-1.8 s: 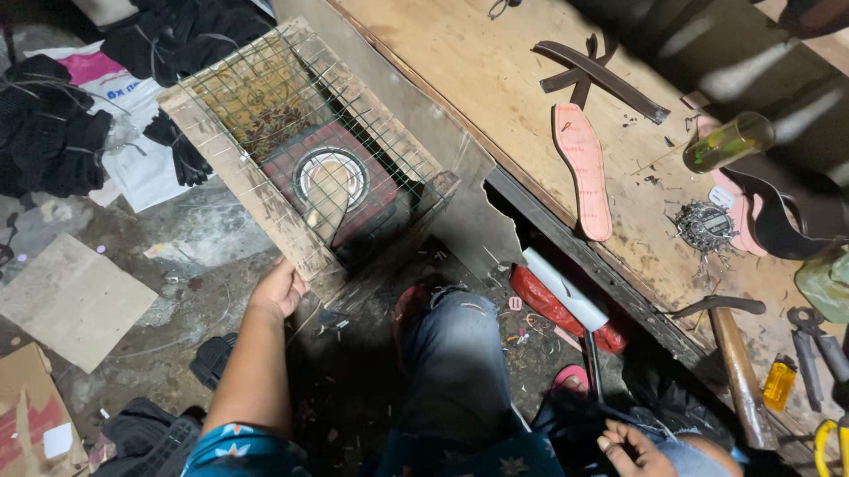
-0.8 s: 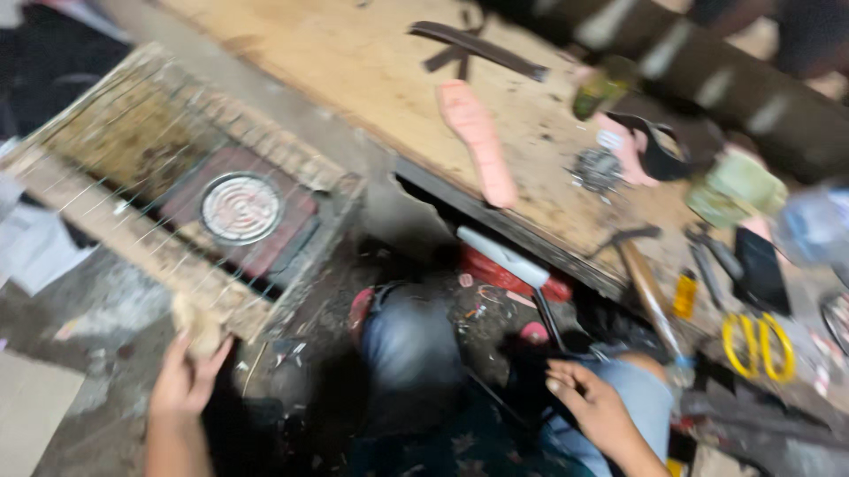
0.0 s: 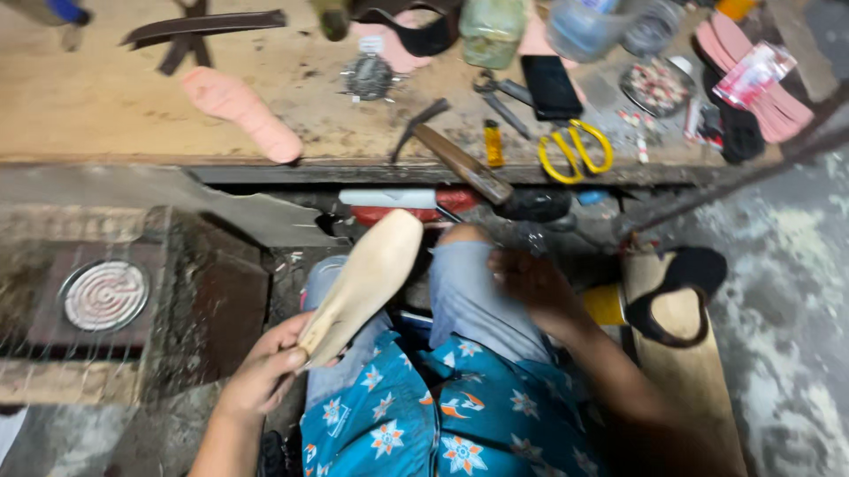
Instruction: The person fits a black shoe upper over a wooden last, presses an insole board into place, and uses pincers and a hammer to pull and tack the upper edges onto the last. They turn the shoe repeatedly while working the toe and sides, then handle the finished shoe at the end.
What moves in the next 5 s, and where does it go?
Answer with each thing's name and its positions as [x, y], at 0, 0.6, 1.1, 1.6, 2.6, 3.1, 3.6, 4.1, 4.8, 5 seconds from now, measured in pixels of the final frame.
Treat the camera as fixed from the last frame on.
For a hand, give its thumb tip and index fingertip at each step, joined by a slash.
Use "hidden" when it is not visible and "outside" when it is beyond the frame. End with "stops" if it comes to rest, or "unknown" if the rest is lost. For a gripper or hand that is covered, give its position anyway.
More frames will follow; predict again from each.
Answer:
wooden shoe last with pink insole attached: [362, 284] [424, 310] [409, 309] [432, 295] [416, 299] [410, 297] [412, 294] [420, 292] stops
black shoe upper with brown trim: [679, 291] [679, 291] [679, 291] [671, 244] [352, 264] outside [79, 359] [87, 314] [90, 318] [57, 310]
left hand: [299, 353]/[334, 314] [385, 363]/[380, 299] [375, 331]/[363, 300] [386, 302]/[358, 262] [332, 338]/[267, 300] [23, 476]/outside [84, 396]/[95, 399] [91, 359]/[85, 352] [80, 361]/[80, 356] [70, 355]/[76, 346]
right hand: [496, 275]/[489, 261] [494, 285]/[489, 275] [609, 281]/[625, 278] [657, 272]/[659, 294] [445, 226]/[436, 214] [439, 272]/[433, 252] [442, 284]/[435, 263] [453, 281]/[442, 263] stops

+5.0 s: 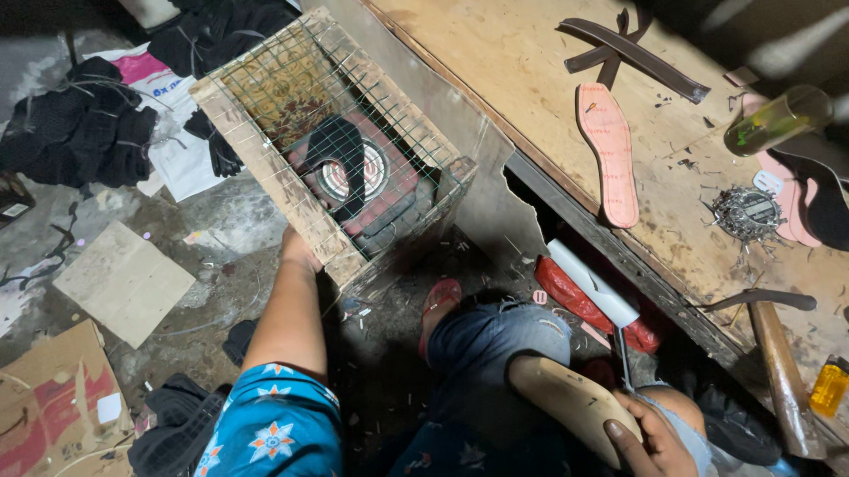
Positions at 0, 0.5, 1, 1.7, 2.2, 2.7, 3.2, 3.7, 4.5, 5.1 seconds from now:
wooden shoe last with pink insole attached: [573, 403] [571, 403] [570, 399] [613, 454] [606, 445] [589, 431] [587, 439] [553, 392] [532, 393] [558, 407]
black shoe upper with brown trim: [334, 162] [337, 156] [347, 189] [493, 325] [652, 465] [613, 456] [618, 464] [584, 413] [559, 414] [580, 422]
left hand: [314, 199]/[320, 195] [330, 182]/[333, 180] [316, 214]/[319, 215] [417, 380]/[424, 329] [581, 421]/[564, 394] [546, 386]/[517, 392] [527, 395]/[526, 381] [481, 360]/[482, 354] [463, 355]/[466, 364] [478, 378]/[486, 362]
right hand: [614, 432]/[618, 400] [615, 429]/[616, 401] [610, 429]/[615, 398] [719, 458]/[695, 400] outside outside outside [653, 408]/[651, 410] [639, 415]/[641, 421] [662, 421]/[662, 425]

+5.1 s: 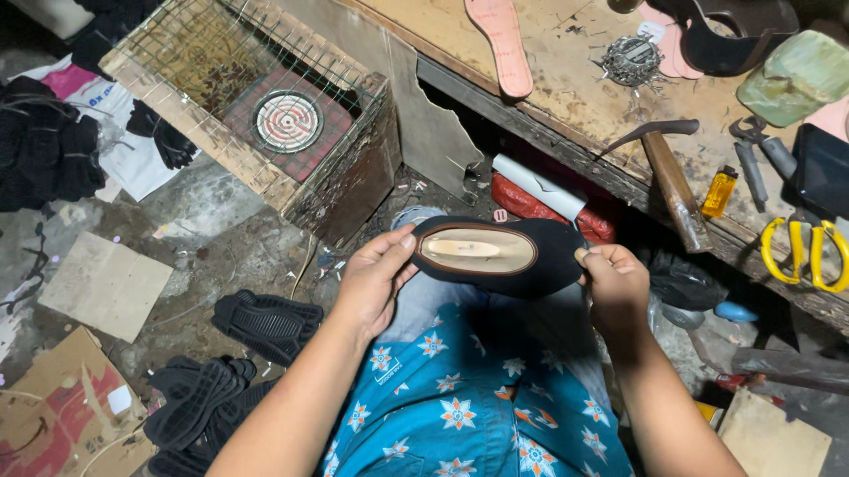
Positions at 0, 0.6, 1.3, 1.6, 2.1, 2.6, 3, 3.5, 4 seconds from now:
wooden shoe last with pink insole attached: [483, 252] [487, 245] [500, 284] [482, 322] [463, 317] [435, 256] [420, 209] [410, 198] [418, 203]
black shoe upper with brown trim: [501, 257] [505, 253] [523, 262] [489, 280] [469, 275] [436, 235] [429, 225] [421, 215] [426, 218]
left hand: [406, 240]/[415, 230] [414, 236]/[422, 229] [426, 301]/[452, 266] [470, 254]/[482, 229] [469, 216]/[473, 202] [421, 144]/[430, 152] [401, 145]/[412, 155] [379, 149]/[390, 157] [395, 152]/[403, 160]
right hand: [584, 252]/[585, 257] [584, 251]/[586, 255] [595, 196]/[599, 199] [496, 182]/[499, 180] [475, 170]/[471, 175] [472, 188]/[467, 197] [480, 223]/[442, 225] [467, 276]/[468, 277] [472, 262]/[466, 273]

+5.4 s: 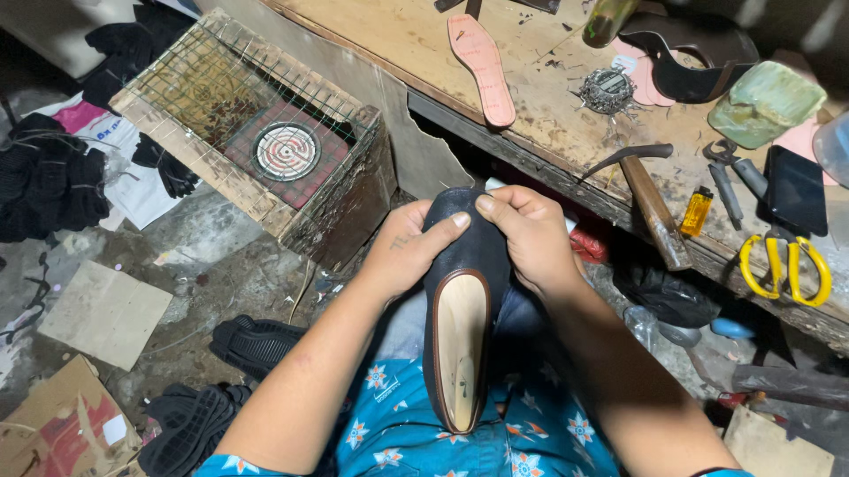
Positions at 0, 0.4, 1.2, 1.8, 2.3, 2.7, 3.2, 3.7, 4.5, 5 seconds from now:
wooden shoe last with pink insole attached: [462, 325] [464, 329] [464, 235] [451, 261] [443, 278] [411, 242] [392, 230] stops
black shoe upper with brown trim: [464, 291] [468, 293] [443, 221] [451, 268] [438, 256] [417, 235] [394, 220] stops
gray-handled pincers: [732, 175] [732, 175] [732, 175] [732, 175] [732, 175] [732, 175] [723, 164] [715, 172] [702, 197] [702, 197]
black smartphone: [795, 191] [795, 191] [795, 191] [795, 191] [795, 191] [795, 191] [795, 191] [795, 191] [798, 157] outside
left hand: [467, 225]/[471, 224] [478, 234]/[479, 227] [492, 288]/[464, 236] [464, 276]/[459, 236] [458, 279]/[463, 244] [415, 226]/[419, 200] [392, 191]/[393, 159] [392, 194]/[393, 170] stops
right hand: [484, 203]/[479, 204] [483, 205]/[479, 207] [472, 239]/[468, 222] [470, 229]/[462, 226] [464, 225]/[460, 220] [568, 199]/[577, 179] [723, 186]/[732, 184] [707, 196]/[737, 186] [756, 176]/[820, 184] outside

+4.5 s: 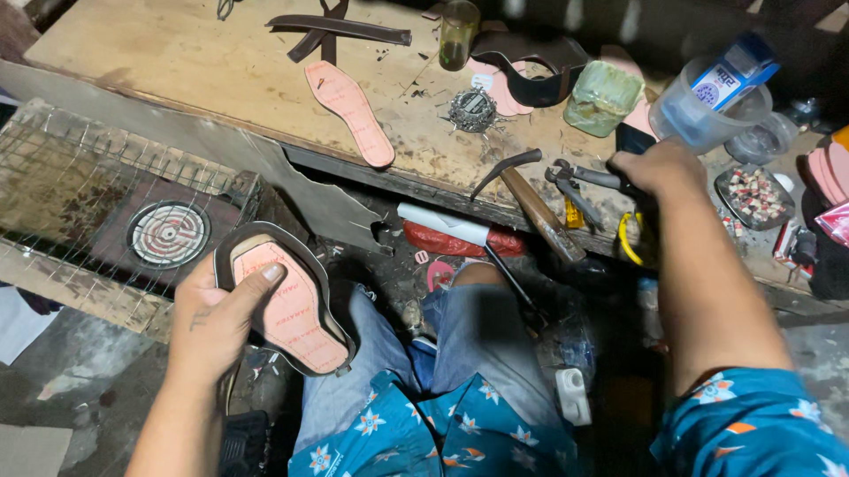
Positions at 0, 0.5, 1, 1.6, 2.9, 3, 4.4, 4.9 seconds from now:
wooden shoe last with pink insole attached: [287, 305] [288, 304] [291, 298] [297, 295] [323, 333] [326, 335] [279, 317] [266, 334]
black shoe upper with brown trim: [287, 297] [288, 295] [290, 289] [296, 287] [346, 347] [349, 348] [268, 284] [257, 312]
gray-handled pincers: [578, 184] [578, 184] [578, 184] [573, 180] [440, 373] [442, 376] [291, 303] [271, 340]
black smartphone: [637, 142] [730, 130] [716, 119] [644, 172] stops
left hand: [275, 271]/[274, 245] [275, 268]/[275, 245] [276, 266]/[275, 244] [288, 268]/[283, 240] [399, 380]/[412, 336] [403, 380]/[416, 337] [242, 297]/[246, 257] [238, 318]/[236, 298]
right hand: [614, 160]/[662, 155] [684, 137]/[783, 116] [668, 138]/[757, 129] [570, 199]/[588, 191] [439, 413]/[458, 387] [441, 415]/[457, 390] [293, 335]/[322, 301] [296, 359]/[301, 323]

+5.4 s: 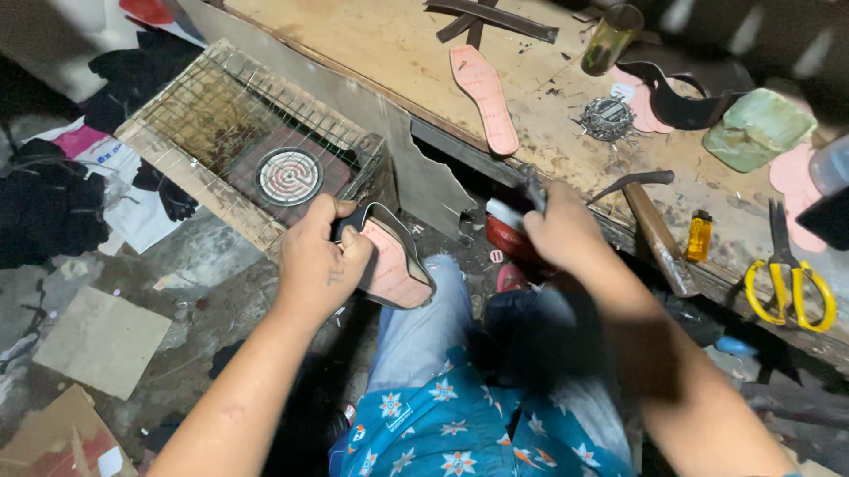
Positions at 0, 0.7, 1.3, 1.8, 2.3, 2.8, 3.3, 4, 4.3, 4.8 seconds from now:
wooden shoe last with pink insole attached: [390, 265] [397, 253] [470, 305] [499, 302] [421, 264] [428, 250] [427, 253] [454, 278] [436, 262] [416, 270]
black shoe upper with brown trim: [385, 252] [393, 243] [476, 298] [503, 299] [421, 255] [428, 242] [427, 243] [462, 268] [449, 243] [413, 235]
gray-handled pincers: [535, 192] [570, 157] [570, 157] [570, 157] [570, 157] [565, 146] [564, 170] [506, 284] [476, 267] [430, 258]
wooden-handled hammer: [654, 228] [622, 189] [689, 259] [652, 298] [701, 192] [715, 209] stops
left hand: [353, 229]/[348, 209] [367, 225]/[361, 197] [482, 275]/[490, 235] [514, 265]/[524, 234] [418, 240]/[415, 199] [424, 234]/[419, 194] [425, 237]/[420, 197] [465, 273]/[471, 241] [440, 252]/[444, 215] [392, 235]/[401, 210]
right hand: [532, 212]/[548, 194] [606, 205]/[631, 182] [642, 278]/[658, 261] [620, 329]/[625, 319] [688, 211]/[705, 194] [560, 179]/[595, 151] [548, 200]/[539, 188] [502, 322]/[515, 305] [459, 291]/[474, 279] [431, 294]/[449, 280]

